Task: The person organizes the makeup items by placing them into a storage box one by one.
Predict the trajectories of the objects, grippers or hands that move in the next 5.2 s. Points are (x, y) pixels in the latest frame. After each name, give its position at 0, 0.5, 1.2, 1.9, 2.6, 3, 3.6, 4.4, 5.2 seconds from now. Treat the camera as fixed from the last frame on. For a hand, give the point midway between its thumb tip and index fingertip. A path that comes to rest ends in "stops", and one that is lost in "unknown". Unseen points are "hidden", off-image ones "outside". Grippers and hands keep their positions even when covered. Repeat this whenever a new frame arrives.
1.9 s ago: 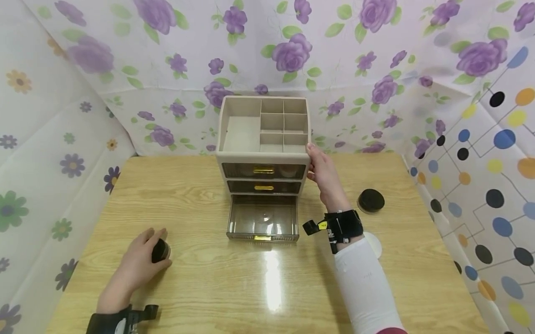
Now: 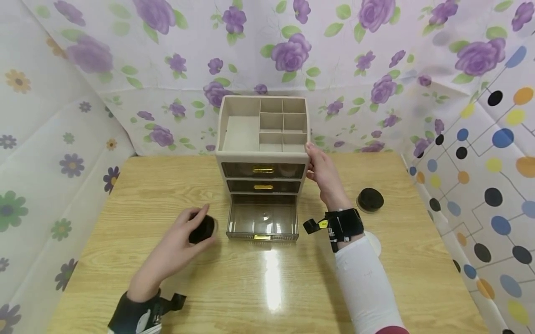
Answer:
round dark-lidded compact: (201, 229) (254, 219) (280, 216) (284, 217) (284, 220) stops
left hand: (211, 220) (262, 215) (286, 213) (290, 212) (289, 212) (288, 213) (288, 213) (280, 196) (221, 138)

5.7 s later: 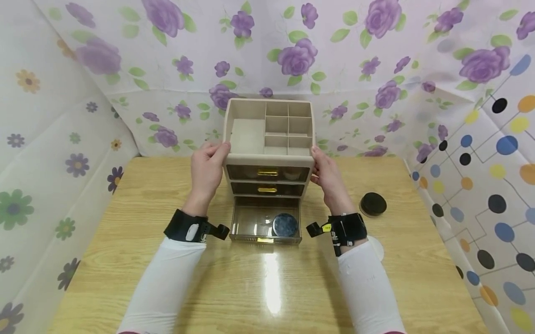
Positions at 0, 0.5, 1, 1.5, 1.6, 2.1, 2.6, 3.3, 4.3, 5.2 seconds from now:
round silver mirrored compact: (371, 250) (371, 250) (371, 250) (371, 250) (371, 250) (366, 248) (365, 248) (358, 243) (280, 228) (248, 221)
right hand: (305, 153) (305, 153) (326, 165) (345, 220) (347, 229) (350, 246) (349, 245) (342, 240) (269, 227) (237, 219)

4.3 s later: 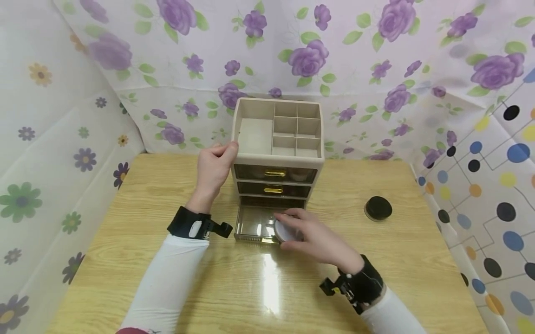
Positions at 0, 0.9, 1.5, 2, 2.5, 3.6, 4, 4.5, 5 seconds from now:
round silver mirrored compact: (287, 229) (254, 221) (252, 221) (252, 221) (252, 223) stops
right hand: (274, 228) (242, 219) (242, 220) (243, 220) (243, 218) (244, 214) (253, 208) (306, 198) (361, 192)

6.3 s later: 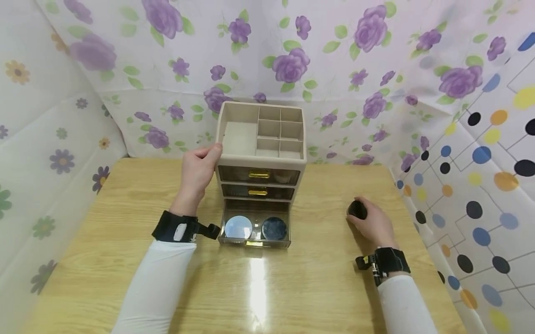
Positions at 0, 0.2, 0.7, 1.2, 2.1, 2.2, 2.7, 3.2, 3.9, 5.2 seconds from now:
round black compact: (358, 211) (358, 211) (358, 211) (357, 212) (344, 208) (337, 207) (284, 216) (264, 218) (258, 214) (257, 211)
right hand: (347, 205) (347, 205) (346, 205) (346, 205) (332, 202) (326, 202) (277, 214) (255, 220) (249, 215) (247, 208)

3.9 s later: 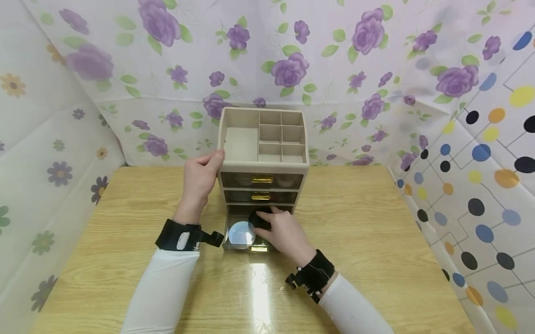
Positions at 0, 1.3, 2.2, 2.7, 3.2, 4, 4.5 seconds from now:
right hand: (252, 220) (250, 213) (255, 215) (248, 254) (244, 254) (247, 250) (249, 246)

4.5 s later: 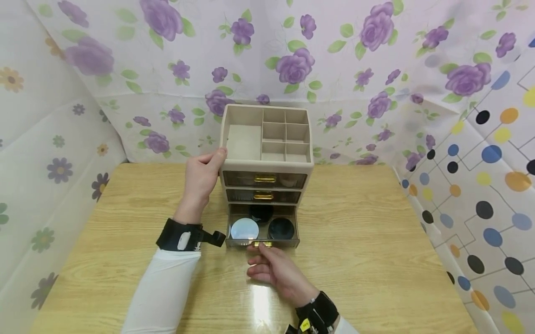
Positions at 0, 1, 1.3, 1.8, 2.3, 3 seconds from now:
clear drawer with gold handle: (262, 228) (263, 219) (262, 216) (262, 213) stops
right hand: (251, 246) (251, 228) (251, 223) (252, 217) (253, 213) (254, 211)

